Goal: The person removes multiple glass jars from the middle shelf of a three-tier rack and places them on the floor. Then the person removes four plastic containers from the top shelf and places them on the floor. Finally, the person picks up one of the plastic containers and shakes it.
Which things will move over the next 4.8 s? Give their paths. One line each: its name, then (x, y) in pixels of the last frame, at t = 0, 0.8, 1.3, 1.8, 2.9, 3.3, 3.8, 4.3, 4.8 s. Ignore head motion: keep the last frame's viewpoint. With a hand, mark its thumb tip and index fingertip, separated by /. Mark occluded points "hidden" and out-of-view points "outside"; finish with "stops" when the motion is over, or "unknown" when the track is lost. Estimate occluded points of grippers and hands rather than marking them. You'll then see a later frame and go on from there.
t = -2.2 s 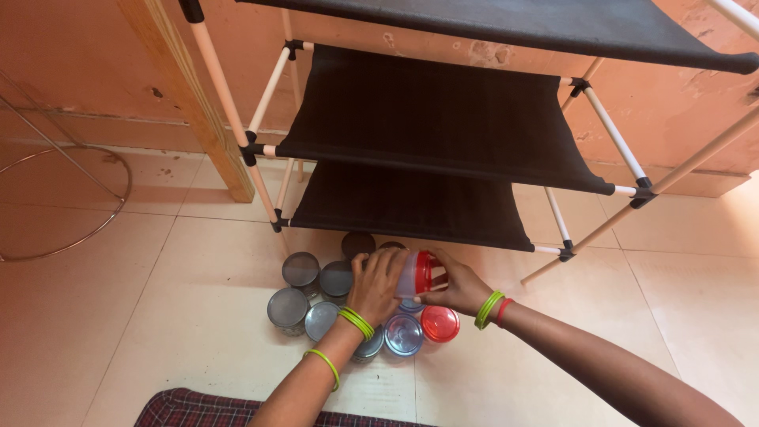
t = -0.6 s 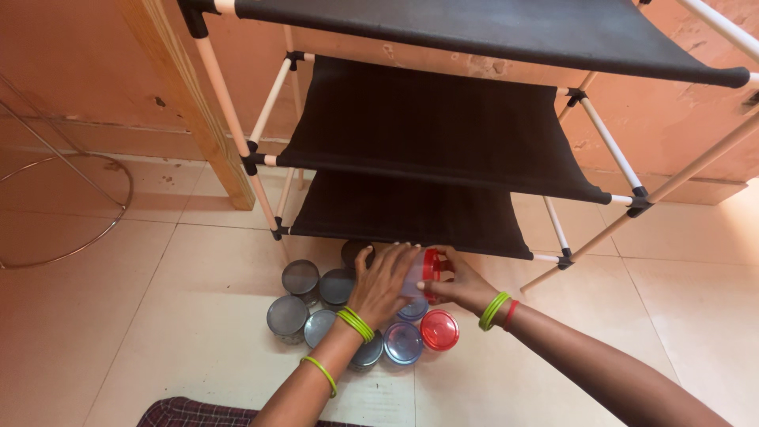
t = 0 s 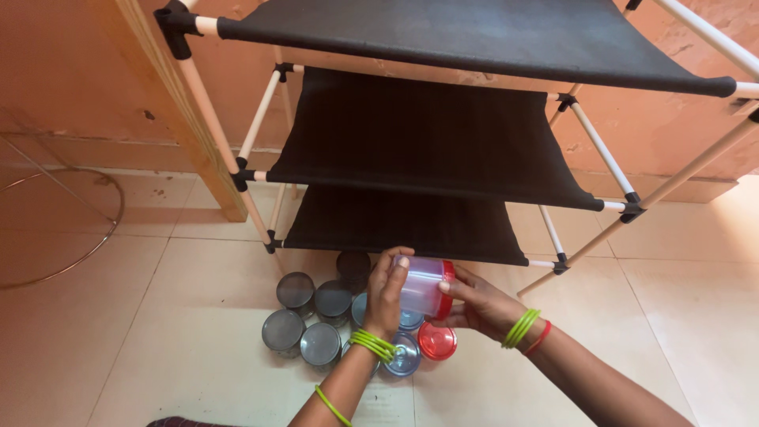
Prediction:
translucent plastic container with red lid: (425, 287) (426, 289) (424, 285) (440, 277) (444, 272) (440, 279) (441, 265) (433, 258) (437, 255)
left hand: (403, 260)/(412, 253) (398, 261)/(411, 256) (391, 254)/(408, 253) (430, 276)/(425, 249) (451, 281)/(430, 243) (409, 243)/(433, 247) (457, 275)/(431, 234) (417, 236)/(420, 226) (441, 258)/(420, 224)
right hand: (443, 279)/(430, 269) (437, 318)/(438, 261) (431, 311)/(444, 246) (477, 252)/(452, 239) (478, 236)/(446, 239) (443, 300)/(451, 242) (476, 229)/(439, 232) (468, 258)/(456, 219) (483, 229)/(445, 220)

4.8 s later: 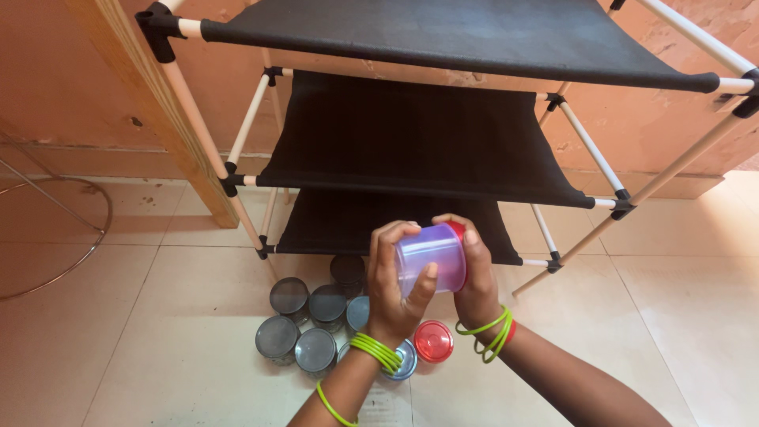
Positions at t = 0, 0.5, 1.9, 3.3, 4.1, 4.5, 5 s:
left hand: (434, 263)/(413, 228) (404, 237)/(416, 230) (445, 280)/(423, 233) (403, 246)/(411, 229) (406, 253)/(410, 233) (424, 243)/(411, 216) (416, 254)/(407, 232)
right hand: (476, 232)/(439, 224) (456, 269)/(452, 222) (461, 223)/(427, 235) (450, 271)/(447, 223) (462, 259)/(447, 221) (471, 225)/(445, 213) (455, 235)/(435, 221)

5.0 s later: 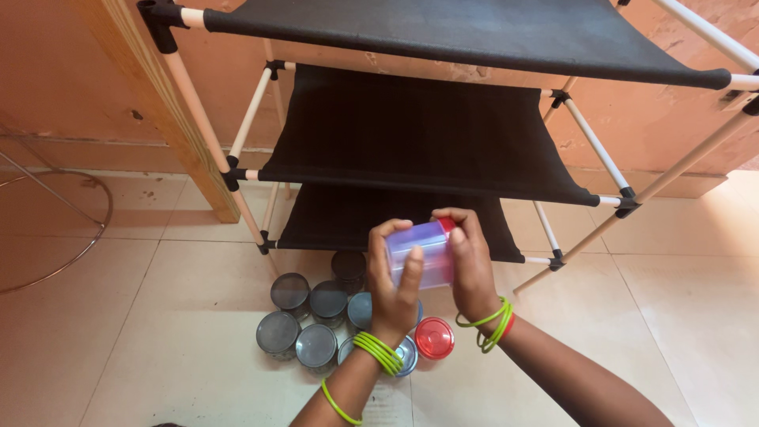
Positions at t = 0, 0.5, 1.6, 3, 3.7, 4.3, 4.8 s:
translucent plastic container with red lid: (421, 255) (428, 251) (441, 249) (425, 255) (432, 257) (442, 252) (450, 237)
left hand: (418, 250)/(408, 227) (435, 252)/(409, 217) (460, 264)/(424, 215) (416, 243)/(413, 224) (443, 262)/(421, 231) (453, 245)/(426, 215) (453, 241)/(432, 197)
right hand: (457, 230)/(437, 217) (462, 213)/(430, 217) (475, 209)/(438, 213) (461, 240)/(445, 216) (465, 220)/(435, 221) (481, 216)/(447, 217) (494, 214)/(453, 222)

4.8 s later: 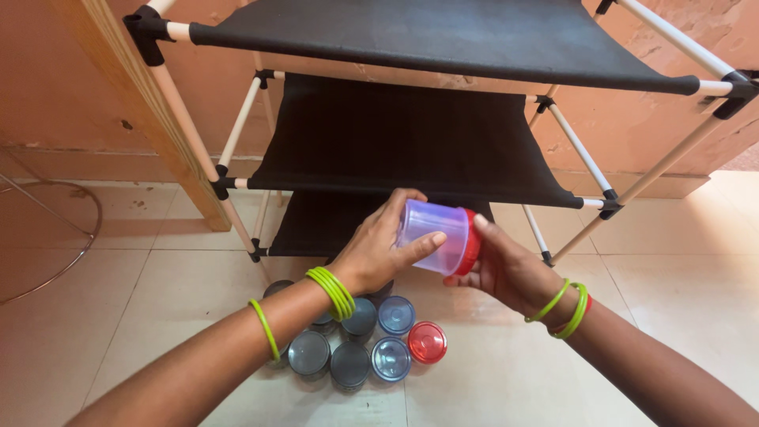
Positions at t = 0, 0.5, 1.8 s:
translucent plastic container with red lid: (438, 237) (423, 265) (414, 273)
left hand: (440, 241)/(420, 199) (419, 253)/(411, 241) (403, 250)/(409, 260)
right hand: (480, 214)/(441, 223) (449, 262)/(439, 242) (437, 309)/(432, 243)

